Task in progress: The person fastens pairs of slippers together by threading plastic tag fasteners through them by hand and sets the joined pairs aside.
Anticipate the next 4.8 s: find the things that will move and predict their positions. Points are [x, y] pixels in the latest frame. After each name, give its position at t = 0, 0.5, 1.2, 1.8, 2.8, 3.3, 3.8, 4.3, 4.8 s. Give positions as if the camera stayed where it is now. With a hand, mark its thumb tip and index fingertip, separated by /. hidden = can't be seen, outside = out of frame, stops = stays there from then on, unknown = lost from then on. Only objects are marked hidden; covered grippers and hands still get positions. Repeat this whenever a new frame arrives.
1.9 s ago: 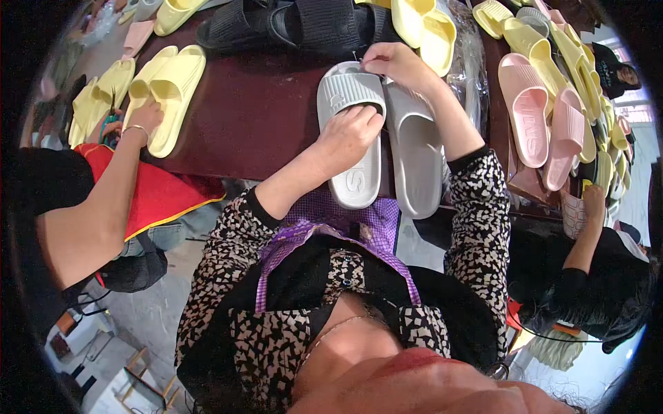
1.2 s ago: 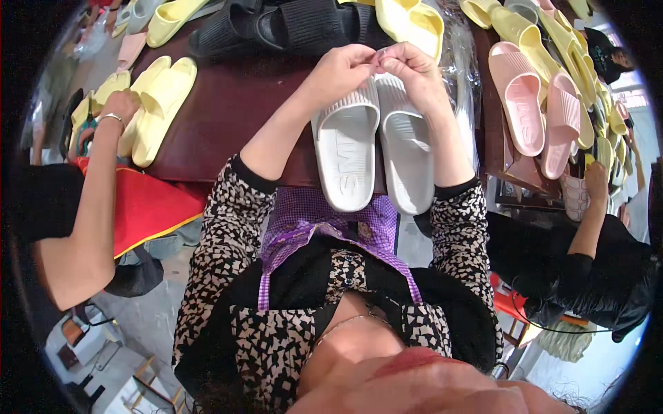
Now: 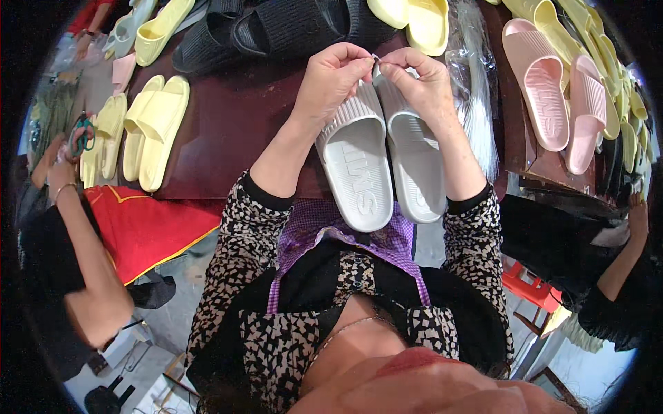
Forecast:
grey slipper: [354, 153] [354, 153] [354, 153] [354, 153] [497, 87] [590, 34] [608, 64] stops
grey slipper: [413, 149] [413, 149] [413, 149] [413, 149] [548, 58] [617, 68] [628, 86] hidden hidden
yellow slipper: [388, 10] [388, 10] [388, 10] [388, 10] [388, 10] [388, 10] [388, 10] outside outside
yellow slipper: [428, 25] [428, 25] [428, 25] [428, 25] [428, 25] [428, 25] [428, 25] [441, 13] outside
left hand: [370, 60]/[372, 59] [370, 61]/[373, 61] [374, 69]/[374, 70] [351, 55]/[355, 50] [314, 52]/[319, 44] [319, 53]/[323, 45] unknown
right hand: [384, 68]/[383, 63] [385, 69]/[383, 65] [386, 72]/[386, 67] [422, 118]/[426, 114] [524, 69]/[529, 69] [588, 50]/[593, 44] [582, 26]/[584, 25] outside outside

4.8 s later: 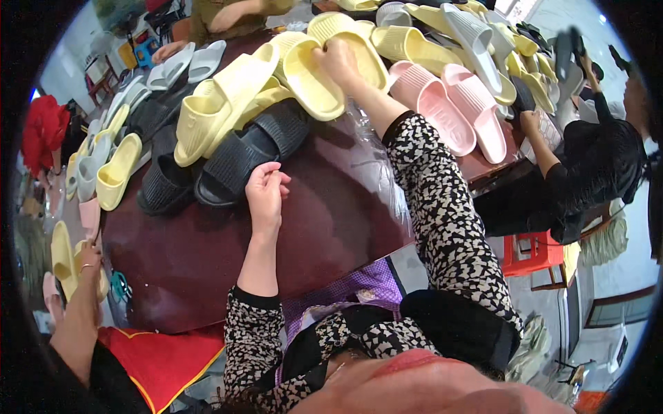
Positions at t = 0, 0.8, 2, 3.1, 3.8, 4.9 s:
yellow slipper: [309, 77] outside hidden hidden hidden hidden
yellow slipper: [352, 48] outside hidden hidden hidden hidden
yellow slipper: [254, 107] [254, 107] [215, 93] [262, 202] [263, 200] [250, 185]
yellow slipper: hidden hidden [233, 74] [309, 156] [292, 168] [292, 168]
left hand: [276, 171]/[279, 164] [255, 172]/[258, 165] [245, 149]/[252, 151] [226, 156]/[233, 159] [286, 187]/[281, 167] [340, 186]/[342, 174]
right hand: [314, 50]/[325, 53] outside [302, 40]/[301, 44] [325, 109]/[327, 108] [375, 151]/[379, 146] [375, 177]/[381, 180]

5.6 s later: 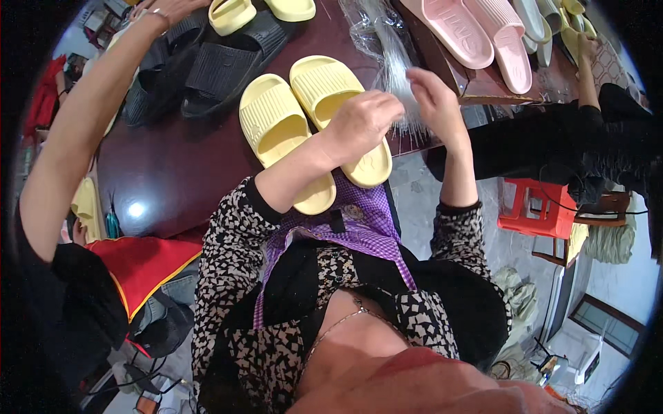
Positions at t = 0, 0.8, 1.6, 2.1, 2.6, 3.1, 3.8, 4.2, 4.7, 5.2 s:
yellow slipper: [338, 114] [338, 114] [338, 114] [338, 114] [338, 114] [338, 114] [338, 114] [338, 114] [302, 123] [300, 119]
thin plastic tag fastener: hidden hidden hidden [430, 80] [503, 135] [541, 181] [390, 155] [349, 184] [318, 129] [321, 115]
left hand: [394, 118]/[397, 115] [367, 182]/[371, 180] [389, 84]/[391, 54] [376, 67]/[385, 39] unknown

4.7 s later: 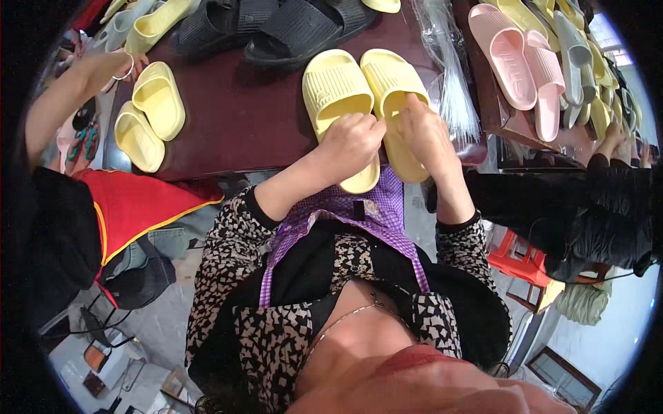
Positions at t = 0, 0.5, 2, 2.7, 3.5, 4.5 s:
yellow slipper: [341, 116] [341, 116] [338, 112] [339, 115] [356, 99] [356, 99]
thin plastic tag fastener: [394, 122] [402, 111] [375, 30] [329, 47] [370, 40] [360, 48]
left hand: [377, 136]/[373, 137] [374, 126]/[368, 128] [362, 120]/[364, 113] [361, 121]/[363, 114] [363, 46]/[363, 47] [353, 48]/[354, 47]
right hand: [406, 113]/[407, 96] [424, 116]/[427, 96] [383, 41]/[385, 40] [343, 53]/[338, 52] [379, 39]/[377, 34] [371, 56]/[368, 53]

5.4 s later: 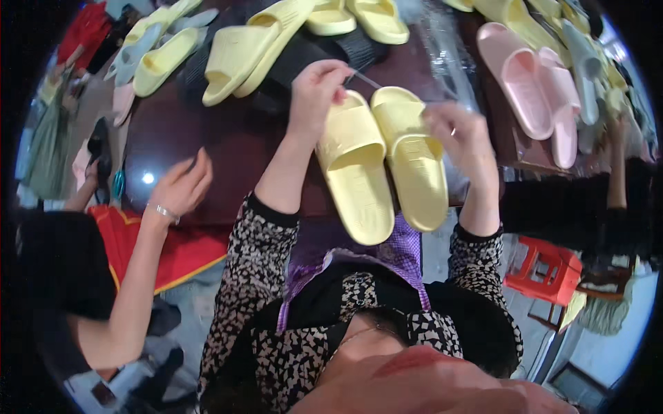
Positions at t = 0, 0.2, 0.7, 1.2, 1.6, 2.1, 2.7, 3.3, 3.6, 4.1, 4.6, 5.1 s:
yellow slipper: [355, 166] [355, 166] [397, 163] [400, 181] [566, 25] hidden hidden hidden hidden hidden hidden hidden
yellow slipper: [412, 157] [412, 157] [432, 130] [437, 133] [584, 21] hidden hidden hidden hidden hidden hidden hidden
yellow slipper: [329, 17] [329, 17] [329, 17] [329, 17] [329, 17] [329, 17] [392, 10] [481, 18] [556, 61] [573, 69] [565, 63] [546, 57]
yellow slipper: [379, 20] [379, 20] [379, 20] [379, 20] [379, 20] [379, 20] [452, 21] [536, 16] [594, 69] [603, 82] [587, 60] [573, 48]
left hand: [348, 73]/[353, 70] [339, 68]/[341, 64] [328, 65]/[331, 60] unknown
right hand: [432, 125]/[428, 116] [409, 176]/[400, 159] [412, 158]/[412, 148] [418, 160]/[418, 151] [588, 30]/[586, 19] [503, 29]/[499, 21] [384, 5]/outside outside [570, 51]/[565, 39] [588, 65]/[584, 56] [577, 62]/[576, 50] [567, 62]/[563, 45]

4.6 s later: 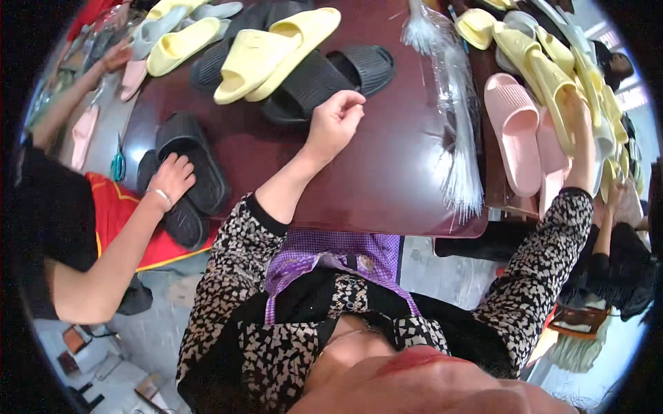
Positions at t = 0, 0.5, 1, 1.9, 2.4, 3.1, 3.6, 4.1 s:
yellow slipper: [554, 98] [537, 90] [551, 76] stops
yellow slipper: [576, 95] [563, 82] [578, 93] stops
pink slipper: [514, 134] [514, 134] [514, 134] [484, 108] [509, 100] [529, 113] stops
pink slipper: [552, 164] [552, 164] [552, 164] [555, 133] [561, 134] stops
yellow slipper: [252, 62] [252, 62] [252, 62] [252, 62] [252, 62] [252, 62] [252, 62] [240, 48]
yellow slipper: [296, 45] [296, 45] [296, 45] [296, 45] [296, 45] [296, 45] [296, 45] [283, 37]
left hand: [359, 106]/[362, 100] [239, 96]/[239, 87] [366, 112]/[370, 91] [491, 90]/[491, 49] [515, 84]/[500, 39] [505, 117]/[499, 71] [208, 100]/[198, 97] [203, 74]/[222, 86]
right hand: [566, 98]/[566, 87] [556, 96]/[554, 81] [518, 146]/[536, 126] [532, 136]/[555, 123] [545, 123]/[553, 117] [558, 142]/[564, 133] [578, 162]/[583, 156] [550, 140]/[552, 124]

